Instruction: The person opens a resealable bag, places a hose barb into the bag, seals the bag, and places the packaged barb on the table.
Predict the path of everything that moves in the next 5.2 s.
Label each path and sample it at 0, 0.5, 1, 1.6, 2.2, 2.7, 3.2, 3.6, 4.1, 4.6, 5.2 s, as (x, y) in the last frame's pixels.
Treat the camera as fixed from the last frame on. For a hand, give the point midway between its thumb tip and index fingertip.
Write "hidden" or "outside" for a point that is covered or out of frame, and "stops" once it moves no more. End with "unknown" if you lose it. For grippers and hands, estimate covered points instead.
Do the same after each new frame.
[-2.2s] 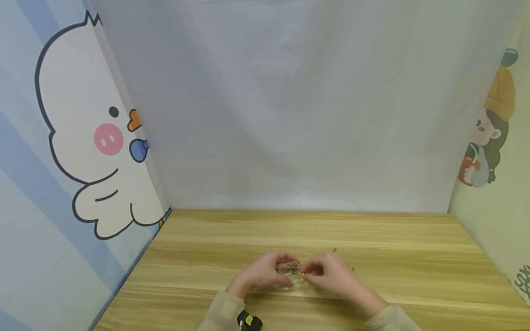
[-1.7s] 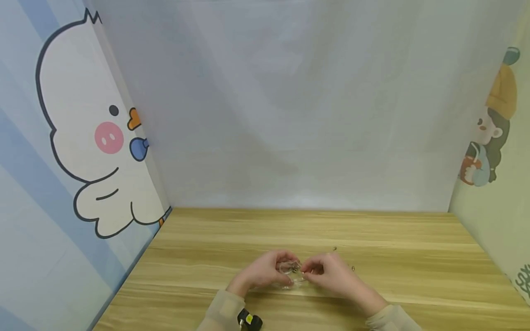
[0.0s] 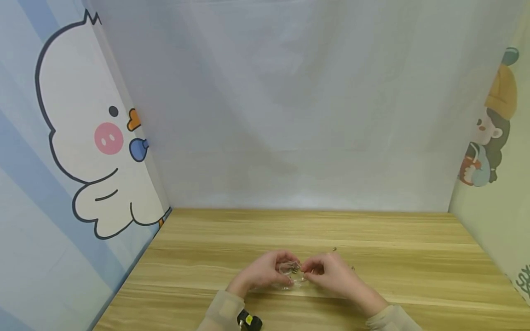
right hand: (298, 268) (298, 268) (298, 268) (301, 264) (304, 262) (307, 259) (321, 259) (331, 255) (338, 257) (342, 262) (342, 265)

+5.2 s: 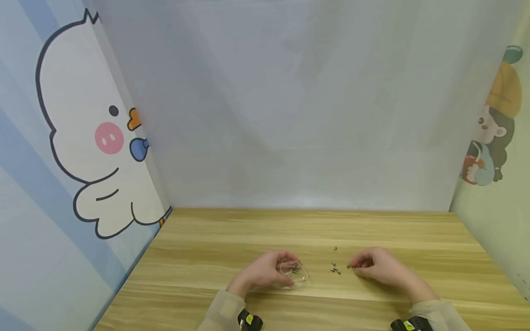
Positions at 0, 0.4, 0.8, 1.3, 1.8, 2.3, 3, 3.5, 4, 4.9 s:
small metal hose barb: (354, 268) (353, 268) (354, 270) (354, 272) (355, 273) (356, 271) (356, 272) (356, 272) (355, 271) (342, 273)
right hand: (344, 265) (345, 266) (346, 267) (347, 269) (347, 270) (347, 269) (347, 268) (347, 268) (346, 268) (335, 270)

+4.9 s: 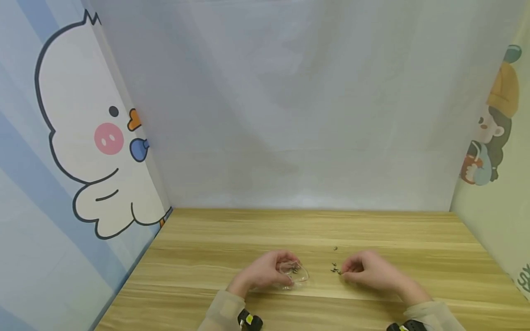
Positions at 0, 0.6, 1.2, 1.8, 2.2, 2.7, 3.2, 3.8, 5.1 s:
small metal hose barb: (341, 273) (334, 274) (327, 273) (317, 270) (313, 269) (310, 268) (308, 271) (307, 272) (301, 271)
right hand: (334, 270) (328, 271) (321, 269) (313, 266) (309, 265) (306, 264) (304, 267) (304, 269) (298, 266)

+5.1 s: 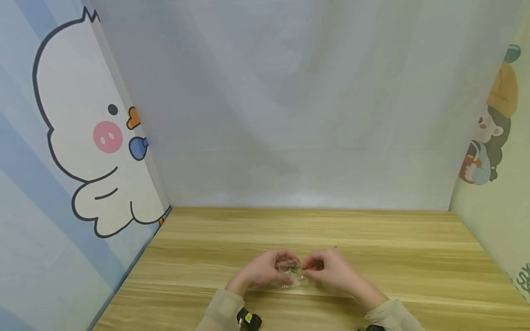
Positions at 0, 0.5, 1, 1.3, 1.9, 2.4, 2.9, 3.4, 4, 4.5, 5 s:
right hand: (297, 265) (296, 265) (296, 265) (296, 264) (298, 262) (301, 260) (308, 255) (319, 247) (331, 251) (334, 256) (335, 258)

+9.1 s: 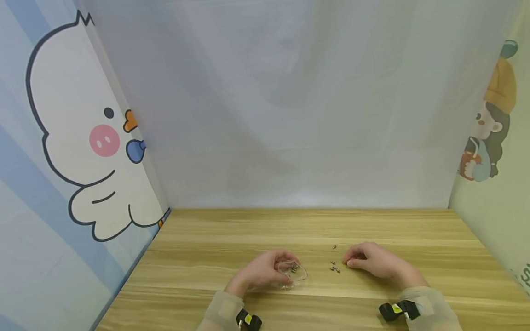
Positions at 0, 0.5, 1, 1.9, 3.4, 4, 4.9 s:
small metal hose barb: (345, 264) (345, 263) (345, 262) (339, 260) (306, 270) (303, 271) (301, 270)
right hand: (337, 258) (337, 257) (338, 257) (332, 256) (301, 267) (298, 268) (297, 265)

